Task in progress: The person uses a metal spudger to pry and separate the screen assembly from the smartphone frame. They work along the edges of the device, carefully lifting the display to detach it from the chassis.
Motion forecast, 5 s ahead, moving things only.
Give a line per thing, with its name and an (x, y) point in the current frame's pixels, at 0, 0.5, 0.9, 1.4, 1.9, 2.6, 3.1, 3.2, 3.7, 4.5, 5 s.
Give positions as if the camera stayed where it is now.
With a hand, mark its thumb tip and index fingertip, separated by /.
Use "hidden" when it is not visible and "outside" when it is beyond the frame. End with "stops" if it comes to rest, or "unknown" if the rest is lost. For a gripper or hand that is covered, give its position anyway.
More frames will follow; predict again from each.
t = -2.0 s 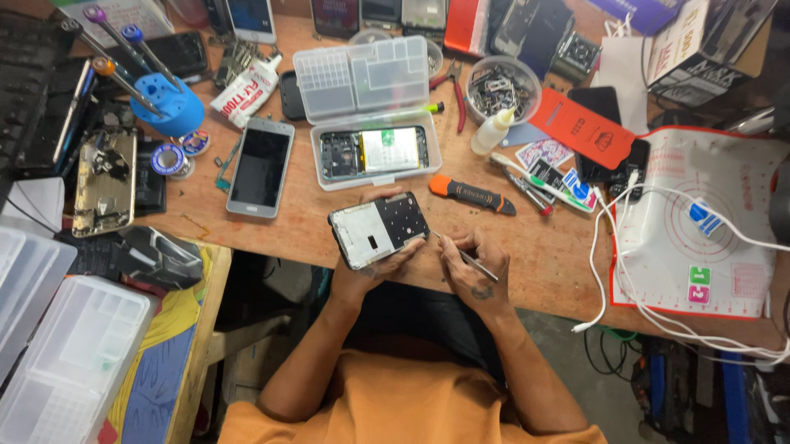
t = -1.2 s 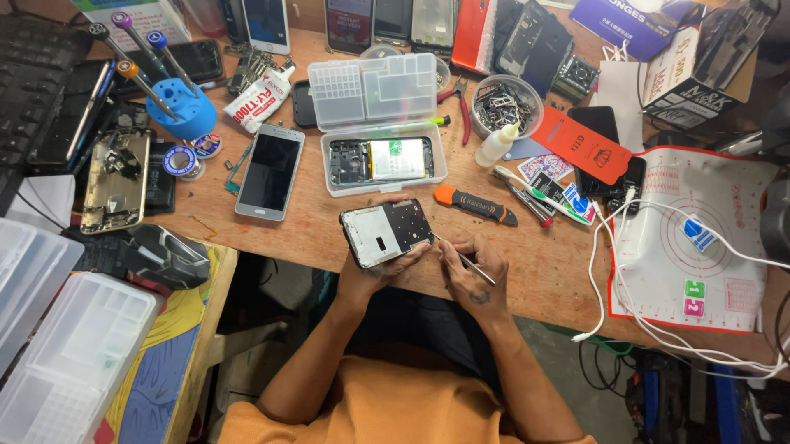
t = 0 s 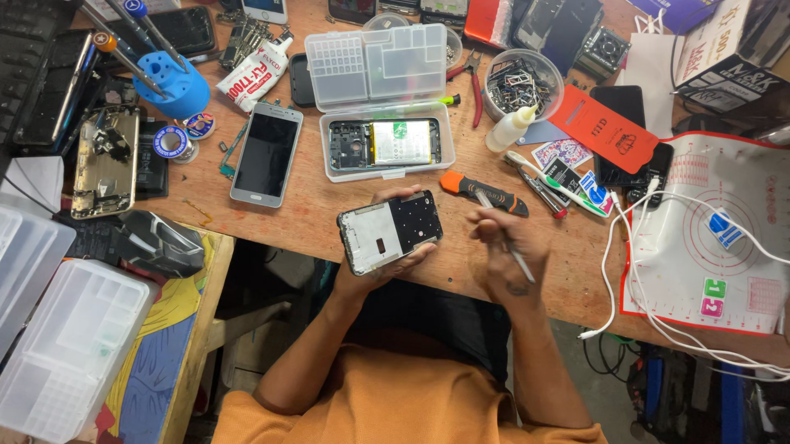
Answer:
black and silver smartphone frame: (390, 231) (388, 240) (389, 239) (393, 232) (396, 228) (404, 230) (401, 229) (401, 229) (401, 229) (399, 210) (401, 202)
thin metal spudger: (507, 241) (468, 245) (464, 238) (493, 234) (470, 257) (525, 243) (536, 245) (539, 243) (557, 251) (508, 247) (490, 232)
left hand: (434, 250)/(415, 194) (435, 258)/(414, 198) (435, 259)/(414, 198) (435, 258)/(419, 195) (413, 270)/(372, 191) (389, 264)/(346, 195) (475, 239)/(480, 223) (475, 229)/(481, 224) (487, 243)/(489, 199) (432, 240)/(418, 182) (441, 231)/(419, 174)
right hand: (485, 223)/(480, 209) (445, 228)/(449, 223) (440, 226)/(451, 225) (466, 218)/(468, 220) (443, 247)/(453, 228) (534, 221)/(494, 223) (528, 224)/(500, 234) (538, 222)/(512, 232) (538, 221)/(538, 203) (485, 241)/(480, 226) (458, 250)/(474, 217)

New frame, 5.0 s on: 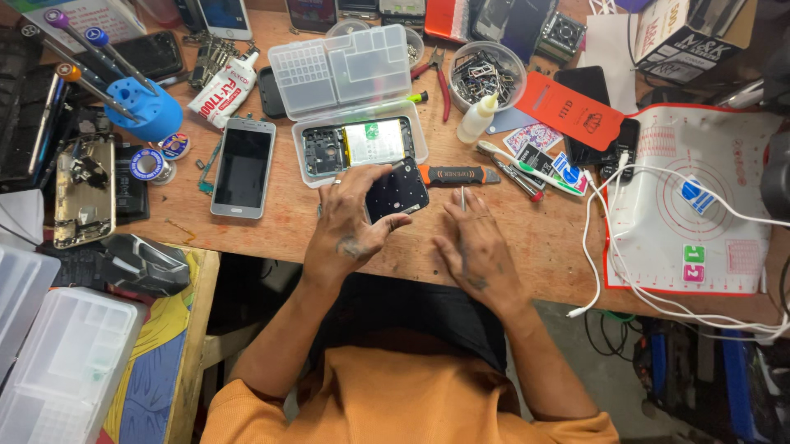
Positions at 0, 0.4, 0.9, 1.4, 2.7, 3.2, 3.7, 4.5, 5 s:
black and silver smartphone frame: (374, 200) (372, 199) (384, 212) (393, 247) (380, 249) stops
thin metal spudger: (465, 222) (415, 296) (448, 326) (487, 241) (464, 274) (461, 276) stops
left hand: (416, 224)/(390, 171) (411, 221)/(387, 171) (422, 240)/(402, 186) (430, 275)/(420, 221) (437, 260)/(415, 210) stops
right hand: (436, 243)/(449, 208) (400, 296)/(384, 274) (429, 329)/(410, 316) (465, 231)/(465, 209) (448, 255)/(460, 258) (444, 255)/(456, 262) (444, 251)/(453, 258) stops

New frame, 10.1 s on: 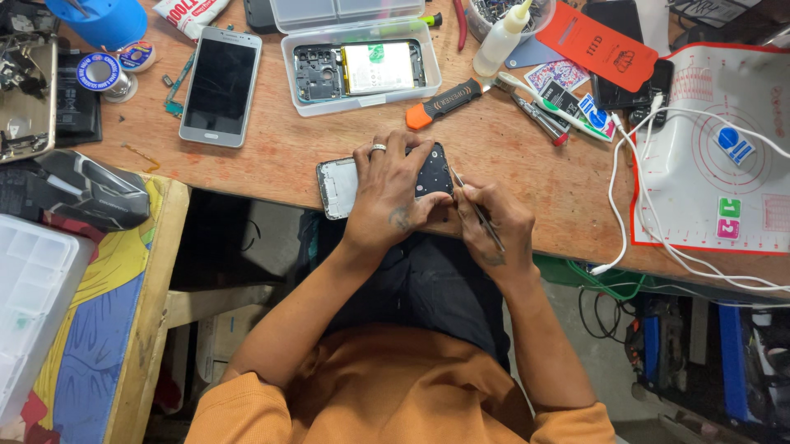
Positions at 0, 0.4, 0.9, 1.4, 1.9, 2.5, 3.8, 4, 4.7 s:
thin metal spudger: (478, 210) (471, 215) (468, 217) (467, 213) (483, 200) (528, 197) (481, 164) stops
left hand: (446, 205)/(430, 145) (443, 203)/(431, 144) (441, 203)/(429, 148) (442, 202)/(430, 146) (446, 204)/(429, 143) (468, 185)/(468, 180) (436, 180)/(432, 171) stops
right hand: (460, 192)/(467, 194) (452, 196)/(461, 195) (454, 196)/(456, 192) (457, 197)/(455, 189) (464, 186)/(472, 184) (510, 188)/(513, 186) (452, 162)/(454, 148) stops

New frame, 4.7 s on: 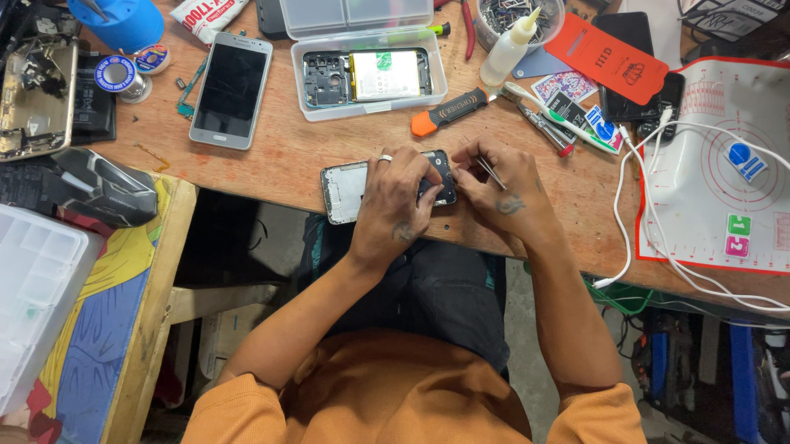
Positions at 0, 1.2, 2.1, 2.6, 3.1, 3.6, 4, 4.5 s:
thin metal spudger: (489, 171) (492, 209) (486, 213) (478, 212) (489, 199) (469, 195) (446, 195) (453, 193)
left hand: (438, 188)/(434, 180) (441, 191)/(438, 163) (441, 193)/(438, 162) (441, 193)/(436, 151) (440, 198)/(436, 157) (438, 197)/(434, 166) (432, 197)/(431, 170) (432, 202)/(430, 162)
right hand: (456, 171)/(462, 156) (472, 189)/(479, 172) (467, 191)/(476, 194) (463, 190)/(475, 192) (467, 183)/(469, 180) (454, 181)/(455, 172) (440, 176)/(456, 173) (445, 187)/(457, 172)

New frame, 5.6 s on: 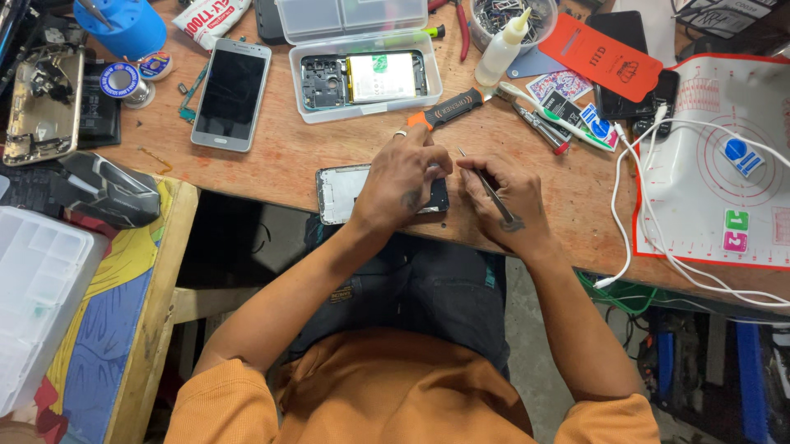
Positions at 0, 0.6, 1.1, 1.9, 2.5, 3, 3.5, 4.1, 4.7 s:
thin metal spudger: (488, 189) (488, 189) (487, 188) (485, 210) (473, 214) (467, 214) (472, 200) (474, 210) (466, 200)
left hand: (441, 171)/(446, 170) (441, 163)/(442, 166) (436, 157)/(436, 158) (443, 194)/(429, 153) (447, 223)/(428, 156) stops
right hand: (466, 171)/(463, 161) (465, 172)/(463, 161) (466, 173)/(464, 161) (465, 194)/(470, 189) (454, 195)/(464, 192) (450, 198)/(458, 189) (454, 185)/(464, 182) (455, 192)/(462, 188) (450, 181)/(459, 178)

